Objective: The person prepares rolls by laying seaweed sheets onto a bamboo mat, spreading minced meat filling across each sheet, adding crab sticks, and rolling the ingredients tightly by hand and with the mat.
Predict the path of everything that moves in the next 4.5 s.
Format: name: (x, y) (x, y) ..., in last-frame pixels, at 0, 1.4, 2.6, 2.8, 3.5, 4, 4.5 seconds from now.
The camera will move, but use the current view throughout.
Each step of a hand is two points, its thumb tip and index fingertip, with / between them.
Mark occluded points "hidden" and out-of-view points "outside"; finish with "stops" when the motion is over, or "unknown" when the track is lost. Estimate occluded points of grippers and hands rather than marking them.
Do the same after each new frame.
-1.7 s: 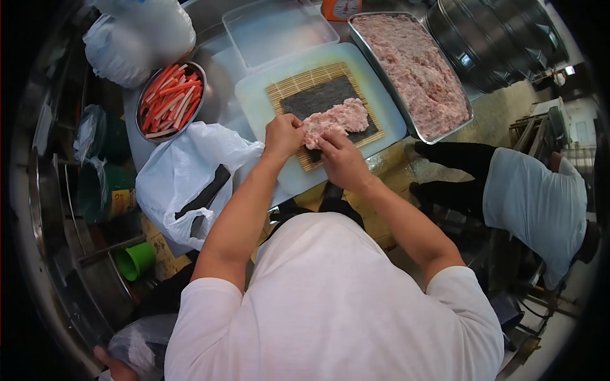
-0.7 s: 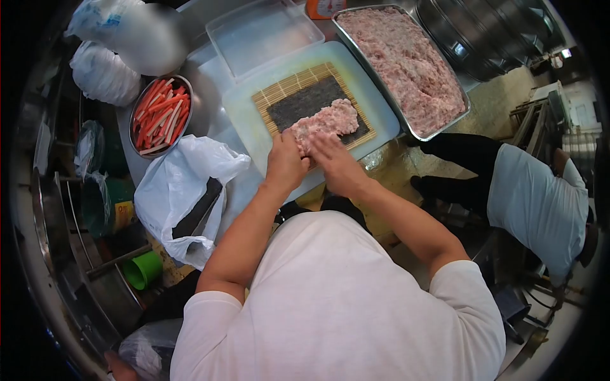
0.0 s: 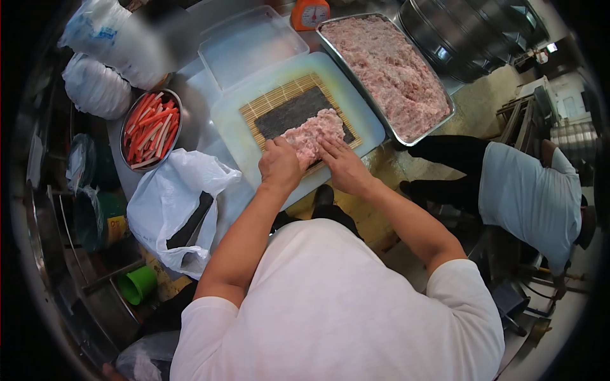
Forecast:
red and white crab stick: hidden hidden hidden hidden (207, 91) (319, 127) (325, 132)
left hand: (306, 159)/(282, 145) (291, 160)/(275, 150) (143, 120)/(138, 110) (141, 117)/(137, 111) (193, 109)/(188, 104) (311, 135)/(310, 131) (319, 135)/(319, 133)
right hand: (334, 165)/(320, 146) (322, 142)/(330, 108) (316, 118)/(334, 83) (320, 123)/(335, 83) (312, 167)/(313, 134) (346, 138)/(343, 122) (341, 123)/(340, 120)

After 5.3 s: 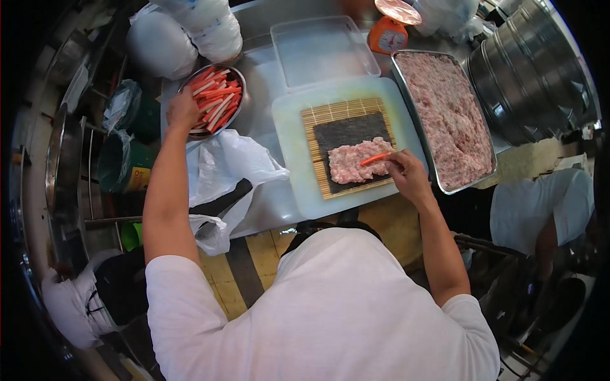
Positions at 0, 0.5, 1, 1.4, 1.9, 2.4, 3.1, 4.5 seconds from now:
bamboo rolling mat: (353, 146) (353, 146) (353, 146) (353, 146) (353, 146) (353, 146) (353, 146) (348, 129)
dark seaweed sheet (roll wrapper): (355, 150) (355, 150) (355, 150) (355, 150) (355, 150) (355, 150) (355, 150) (350, 133)
red and white crab stick: hidden (276, 89) (351, 165) (352, 163) (353, 165) (353, 165) (353, 165) hidden
left hand: (192, 101)/(190, 94) (250, 97)/(250, 95) (341, 174)/(342, 166) (348, 166)/(350, 158) (360, 184)/(348, 147) (340, 202)/(339, 186) (337, 201)/(339, 186) (356, 174)/(362, 156)
right hand: (389, 164)/(389, 159) (366, 134)/(358, 128) (362, 158)/(362, 155) (360, 160)/(359, 159) (374, 177)/(368, 140) (382, 173)/(376, 137) (362, 170)/(357, 147) (370, 157)/(371, 144)

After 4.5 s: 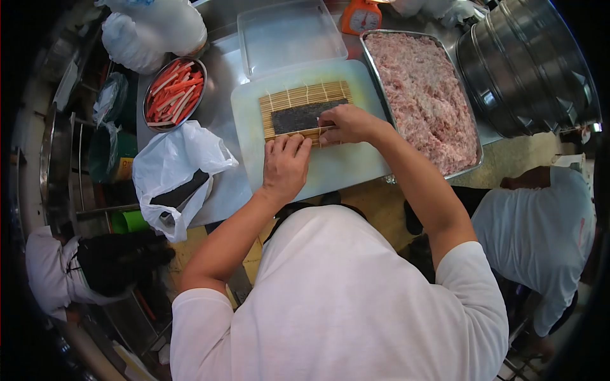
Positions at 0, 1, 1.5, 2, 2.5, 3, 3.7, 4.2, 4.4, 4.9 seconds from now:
left hand: (306, 160)/(311, 141) (306, 139)/(305, 129) (316, 140)/(312, 125) (307, 143)/(304, 131) (297, 152)/(296, 141) (300, 150)/(298, 136) (304, 154)/(299, 136) (298, 147)/(295, 131) (303, 144)/(297, 128) (292, 156)/(290, 143)
right hand: (325, 143)/(328, 129) (328, 135)/(326, 124) (325, 141)/(326, 126) (331, 139)/(330, 121) (323, 144)/(322, 132) (316, 143)/(317, 133) (322, 150)/(320, 132) (321, 144)/(323, 126) (316, 153)/(313, 131) (320, 155)/(318, 135)

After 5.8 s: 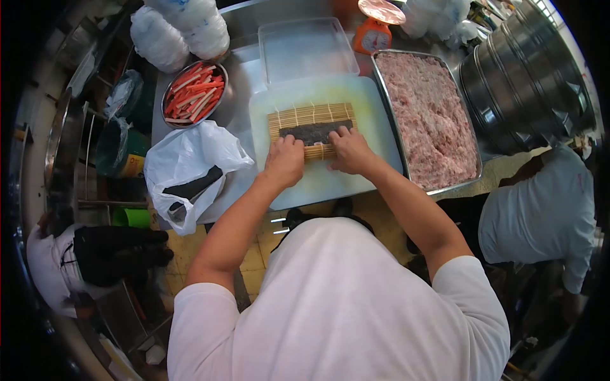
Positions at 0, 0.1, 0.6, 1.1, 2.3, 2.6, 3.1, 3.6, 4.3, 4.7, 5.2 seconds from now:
bamboo rolling mat: (314, 133) (314, 133) (313, 133) (315, 136) (317, 139) (315, 144) (318, 155) stops
dark seaweed sheet (roll wrapper): (316, 134) (316, 134) (317, 133) (317, 137) (318, 135) (320, 150) (314, 149) (323, 146) (313, 147) (311, 143) (321, 141)
left hand: (301, 165)/(299, 148) (303, 168)/(300, 150) (314, 155)/(307, 141) (303, 165)/(301, 150) (294, 160)/(285, 151) (299, 181)/(291, 168) (302, 166)/(297, 153) (302, 166)/(297, 153) (307, 160)/(300, 148) (303, 154)/(298, 141) (302, 161)/(294, 137)
right hand: (334, 161)/(333, 140) (329, 164)/(329, 143) (328, 160)/(335, 147) (331, 168)/(332, 147) (353, 145)/(363, 143) (341, 162)/(348, 153) (328, 150)/(311, 149) (414, 102)/(416, 97) (320, 157)/(320, 147) (315, 154)/(313, 141) (383, 109)/(383, 100)

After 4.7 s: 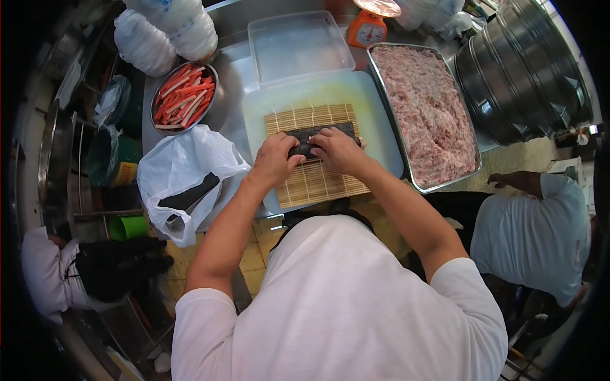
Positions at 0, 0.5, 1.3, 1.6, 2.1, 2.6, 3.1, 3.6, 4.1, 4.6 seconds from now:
small pinch of minced meat: hidden hidden hidden (414, 162) (384, 125) (298, 132) (302, 135) (306, 137) (316, 133) hidden
left hand: (303, 156)/(297, 143) (302, 164)/(292, 139) (300, 159)/(289, 139) (301, 159)/(291, 139) (289, 159)/(280, 139) (288, 164)/(278, 145) stops
right hand: (314, 154)/(312, 141) (383, 106)/(382, 96) (409, 156)/(411, 156) (413, 163)/(418, 165) (381, 118)/(379, 115) (298, 138)/(295, 134) (283, 136)/(280, 132) (313, 142)/(308, 141) (320, 126)/(315, 125) (322, 123)/(314, 120)

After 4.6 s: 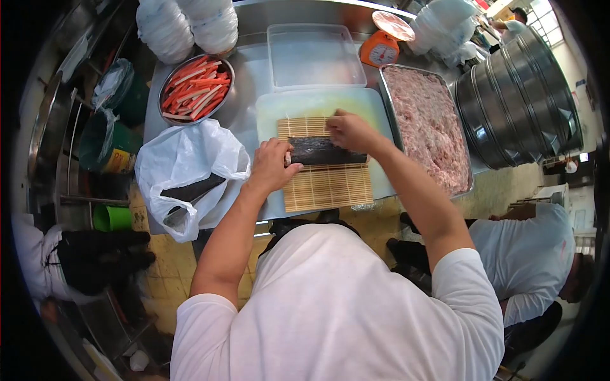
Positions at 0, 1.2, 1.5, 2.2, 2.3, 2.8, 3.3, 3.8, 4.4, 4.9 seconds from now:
dark seaweed sheet (roll wrapper): (325, 151) (328, 150) (328, 150) (325, 144) (323, 141) (324, 141) (311, 134) (311, 144) (319, 148) (318, 147)
left hand: (299, 167)/(291, 149) (299, 167)/(291, 149) (299, 167)/(291, 148) (310, 168)/(309, 138) (307, 158)/(308, 128) (297, 163)/(305, 133) (326, 140)/(318, 113) (326, 151)/(325, 138) (330, 157)/(328, 145) (334, 155)/(327, 150)
right hand: (335, 133)/(327, 129) (376, 137)/(373, 129) (433, 132)/(436, 123) (325, 164)/(335, 136) (323, 155)/(333, 127) (331, 168)/(336, 137) (321, 157)/(315, 146) (333, 145)/(323, 123) (341, 139)/(339, 135) (427, 115)/(424, 115)

